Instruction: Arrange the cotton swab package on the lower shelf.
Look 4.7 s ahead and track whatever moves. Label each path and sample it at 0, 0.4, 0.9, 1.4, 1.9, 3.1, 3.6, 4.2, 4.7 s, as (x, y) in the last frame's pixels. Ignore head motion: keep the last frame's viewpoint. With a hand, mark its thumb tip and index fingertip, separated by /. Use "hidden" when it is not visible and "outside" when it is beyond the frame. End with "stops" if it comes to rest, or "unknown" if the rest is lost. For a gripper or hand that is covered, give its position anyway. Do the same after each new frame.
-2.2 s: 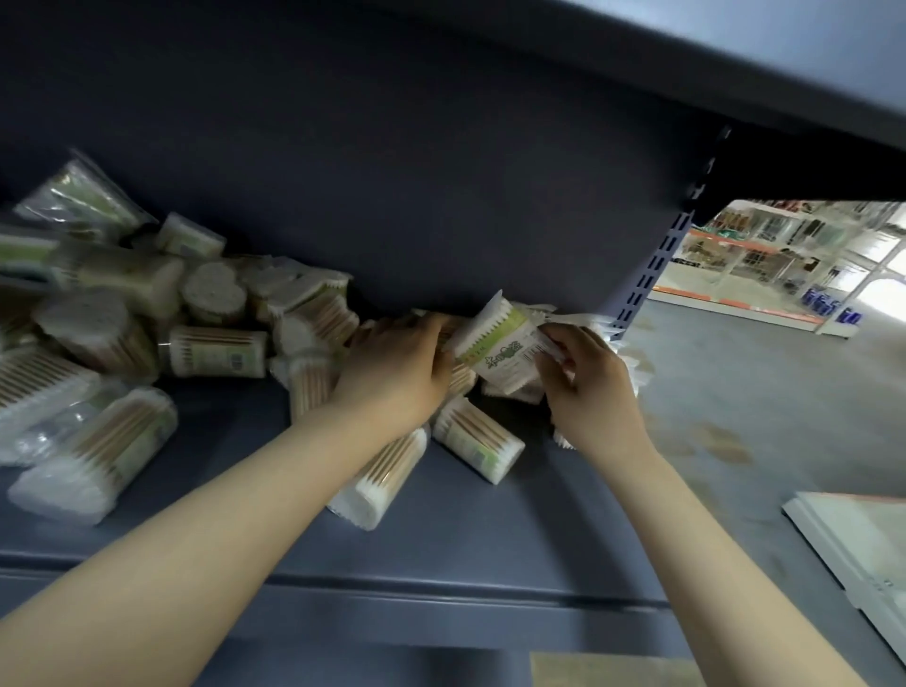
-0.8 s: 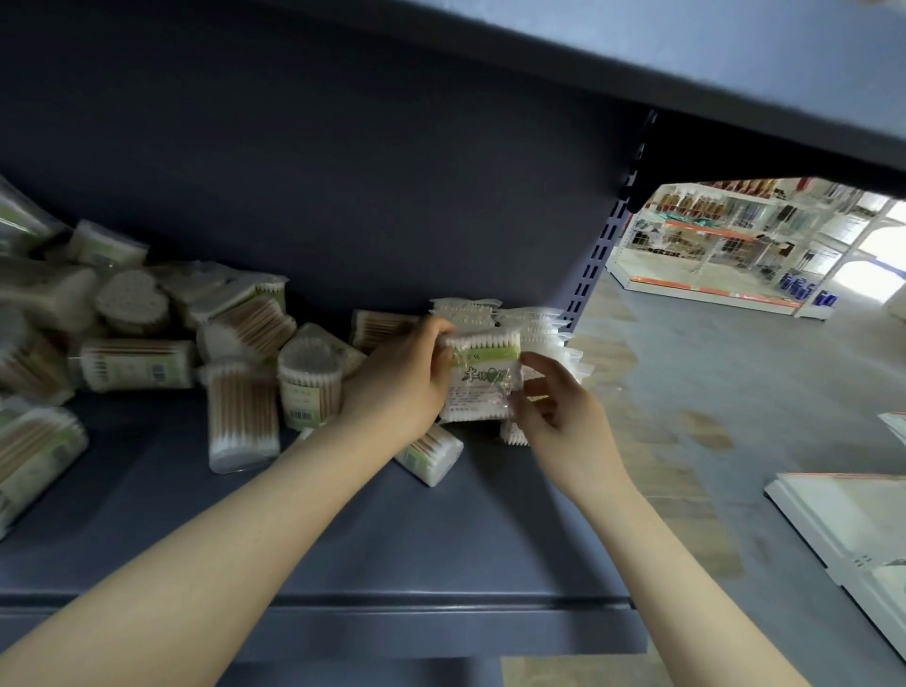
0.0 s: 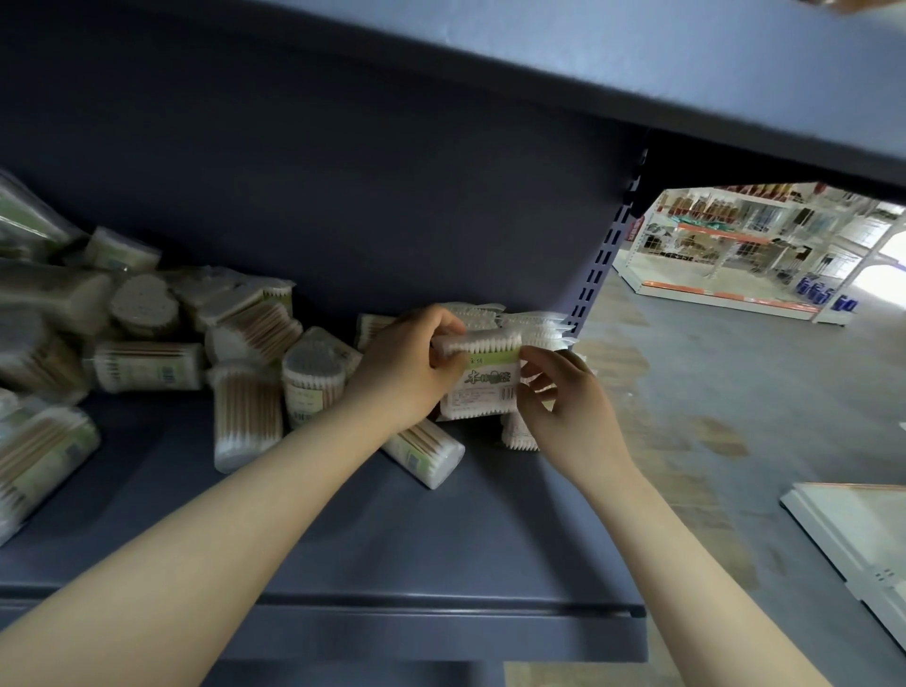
flat green-label cotton swab bag: (478, 374) (480, 387) (476, 386) (482, 388) (480, 387) (452, 378) stops
left hand: (465, 347)/(464, 325) (459, 369)/(464, 338) (455, 369)/(463, 344) (453, 367)/(469, 345) (454, 361)/(461, 320) (123, 380)/(131, 371) (105, 366)/(117, 376) (229, 324)/(244, 278) (242, 312)/(254, 296)
right hand: (527, 387)/(507, 350) (562, 381)/(538, 344) (523, 412)/(525, 326) (515, 417)/(521, 330) (536, 390)/(517, 315) (360, 319)/(340, 298) (275, 286)/(262, 273) (304, 282)/(284, 273) (309, 295)/(302, 285)

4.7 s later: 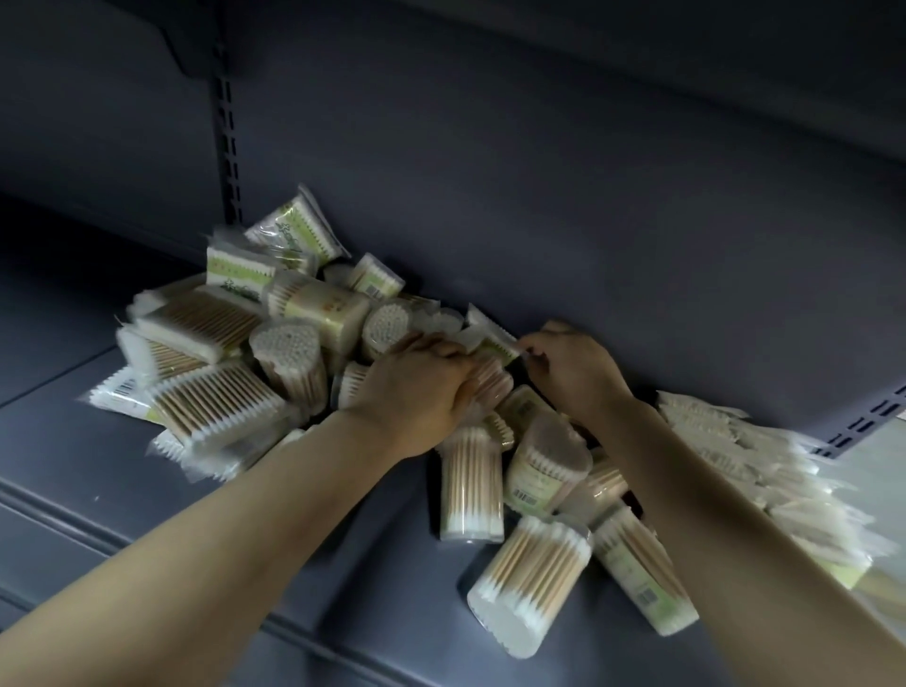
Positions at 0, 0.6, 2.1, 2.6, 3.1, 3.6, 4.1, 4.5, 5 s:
flat green-label cotton swab bag: (493, 336) (484, 338) (538, 339) (592, 362) (705, 465) (757, 525) (774, 540) (760, 565) (750, 557)
left hand: (485, 368)/(484, 347) (479, 371)/(465, 350) (489, 371)/(474, 342) (539, 368)/(521, 347) (652, 458)/(627, 433) (698, 496)/(687, 439) (735, 488)/(733, 452) (717, 501)/(709, 475) (710, 527)/(718, 497)
right hand: (528, 352)/(517, 337) (521, 345)/(513, 325) (578, 349)/(575, 330) (643, 366)/(623, 362) (755, 437)/(741, 412) (799, 492)/(793, 470) (855, 498)/(834, 478) (821, 554)/(794, 471) (784, 575)/(771, 476)

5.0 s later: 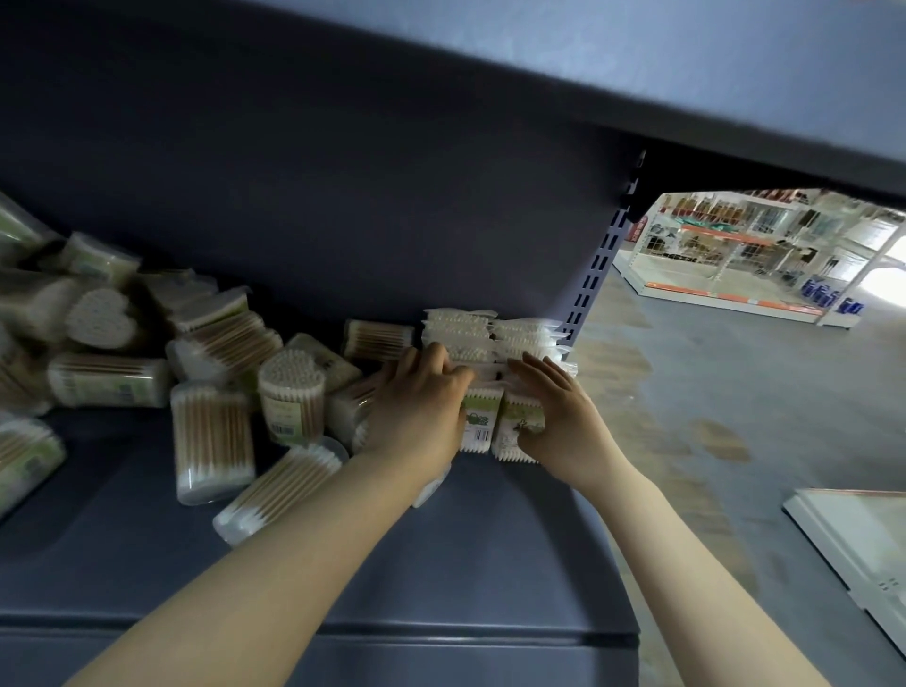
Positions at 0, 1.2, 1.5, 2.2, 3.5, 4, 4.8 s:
flat green-label cotton swab bag: (474, 419) (435, 424) stops
heart-shaped cotton swab tub: (212, 442) hidden hidden (185, 438) (102, 446) stops
heart-shaped cotton swab tub: (280, 492) (280, 492) (280, 492) (264, 513) (172, 475) (172, 470) (188, 488)
clear cotton swab tub with green label: (292, 397) (292, 397) (292, 397) hidden hidden hidden (244, 381)
clear cotton swab tub with yellow-green label: (354, 408) (354, 408) (354, 408) (354, 408) (380, 457) (362, 472) (436, 504)
left hand: (457, 408)/(463, 382) (288, 366)/(317, 360) (268, 410)/(284, 389) (317, 454)/(326, 355) (284, 416)/(295, 360) (271, 444)/(288, 398) (340, 429)/(359, 399)
right hand: (527, 429)/(509, 355) (490, 411)/(456, 375) (431, 428)/(400, 394) (407, 411)/(379, 380) (387, 480)/(371, 440) (339, 500)/(325, 441) (426, 540)/(413, 491)

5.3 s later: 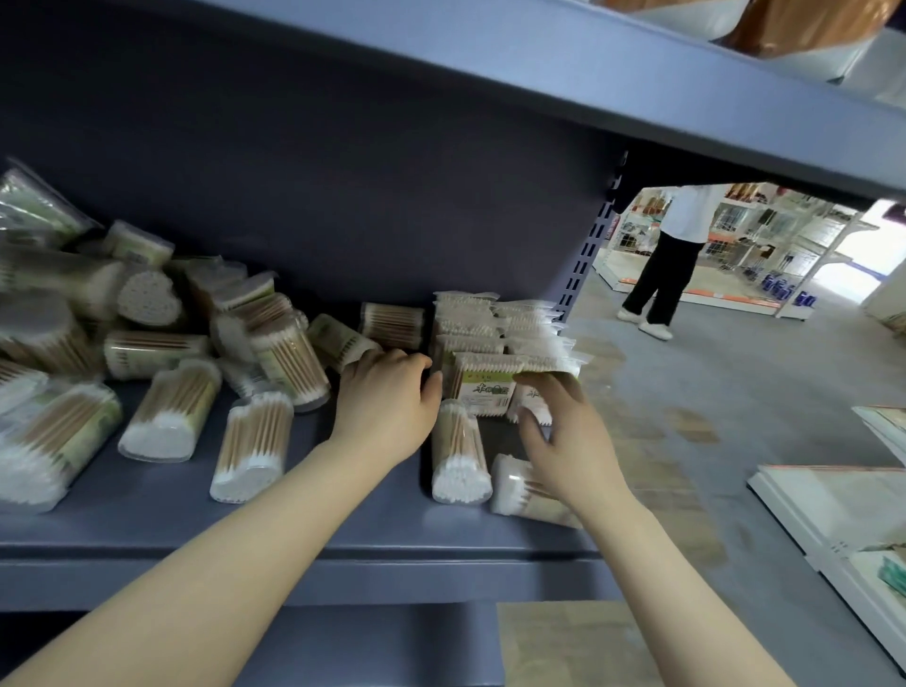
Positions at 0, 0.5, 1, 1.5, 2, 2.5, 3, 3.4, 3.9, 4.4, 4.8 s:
small clear cotton swab pack: (392, 324) (392, 324) (392, 324) (392, 324) (392, 324) (392, 324) (392, 324) (392, 324) (391, 323) (395, 336) (387, 303)
left hand: (436, 362)/(427, 347) (474, 359)/(486, 328) (469, 359)/(481, 342) (459, 360)/(468, 347) (481, 360)/(475, 343) (481, 356)/(474, 339) (391, 361)/(396, 340) (314, 346)/(311, 354) (336, 331)/(336, 310) (317, 344)/(323, 314) (329, 332)/(318, 312)
right hand: (521, 408)/(511, 378) (553, 394)/(558, 335) (532, 384)/(524, 336) (523, 383)/(523, 331) (516, 386)/(519, 335) (518, 386)/(520, 337) (508, 345)/(498, 297) (432, 322)/(418, 279) (401, 329)/(393, 296) (409, 325)/(398, 307) (400, 294)/(394, 282)

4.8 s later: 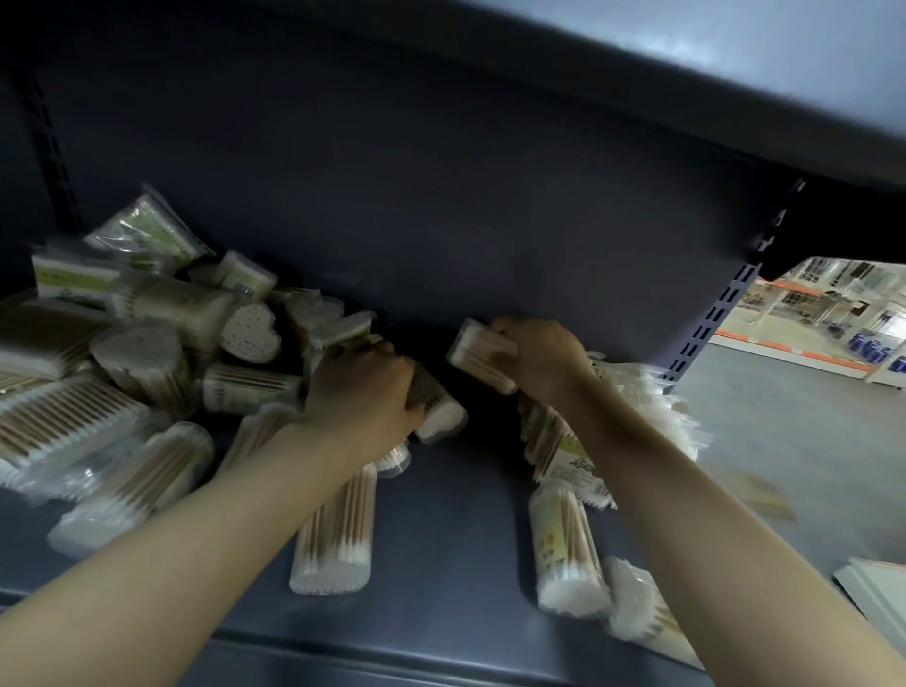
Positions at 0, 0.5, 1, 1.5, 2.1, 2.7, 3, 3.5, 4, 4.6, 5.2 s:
cotton swab tub with green barcode label: (435, 405) (440, 412) (468, 409) (510, 436) (510, 490) (502, 551) (507, 558) (500, 569) stops
small clear cotton swab pack: (486, 356) (547, 328) (577, 340) (631, 397) (672, 476) (686, 504) (675, 529) (674, 556) stops
left hand: (428, 387)/(415, 361) (456, 415)/(429, 387) (478, 431)/(470, 368) (535, 456)/(502, 380) (540, 521)/(517, 425) (536, 598)/(527, 467) (558, 599)/(533, 470) (574, 514)/(554, 458) (556, 476)/(569, 435) (563, 444)/(562, 409) (559, 436)/(562, 420)
right hand: (501, 347)/(493, 332) (561, 324)/(556, 289) (596, 335)/(587, 298) (663, 401)/(642, 358) (702, 479)/(681, 432) (722, 511)/(691, 466) (710, 550)/(683, 484) (669, 521)/(648, 474) (630, 497)/(619, 465) (622, 435)/(610, 428) (623, 451)/(616, 449)

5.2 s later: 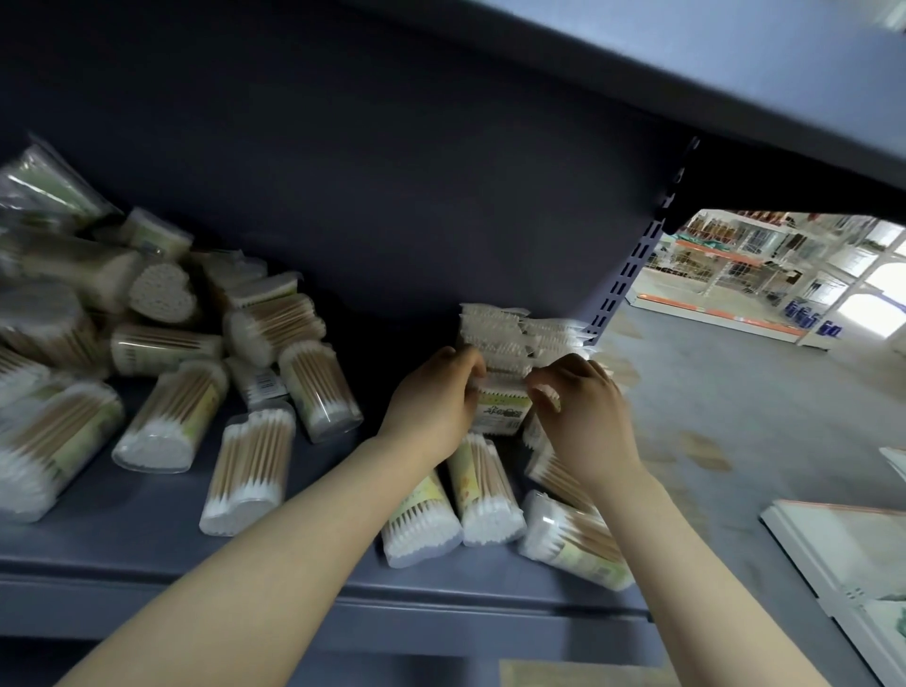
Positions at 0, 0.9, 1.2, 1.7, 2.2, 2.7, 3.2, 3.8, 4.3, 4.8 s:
flat green-label cotton swab bag: (262, 290) (262, 290) (262, 290) (262, 290) (262, 290) (262, 290) (262, 290) (272, 290) (318, 304) (347, 322)
left hand: (476, 383)/(480, 368) (478, 369)/(483, 352) (460, 372)/(463, 334) (334, 407)/(340, 403) (168, 388)/(178, 371) (175, 347)/(186, 347) (242, 356)/(257, 343) (239, 341)/(266, 351) (256, 321)/(275, 307) (285, 316)/(294, 303)
right hand: (537, 396)/(530, 393) (543, 395)/(519, 375) (546, 393)/(531, 365) (453, 371)/(431, 343) (302, 347)/(286, 334) (327, 280)/(325, 267) (308, 283)/(294, 268) (311, 288)/(301, 274) (363, 284)/(366, 287) (389, 316)/(393, 302)

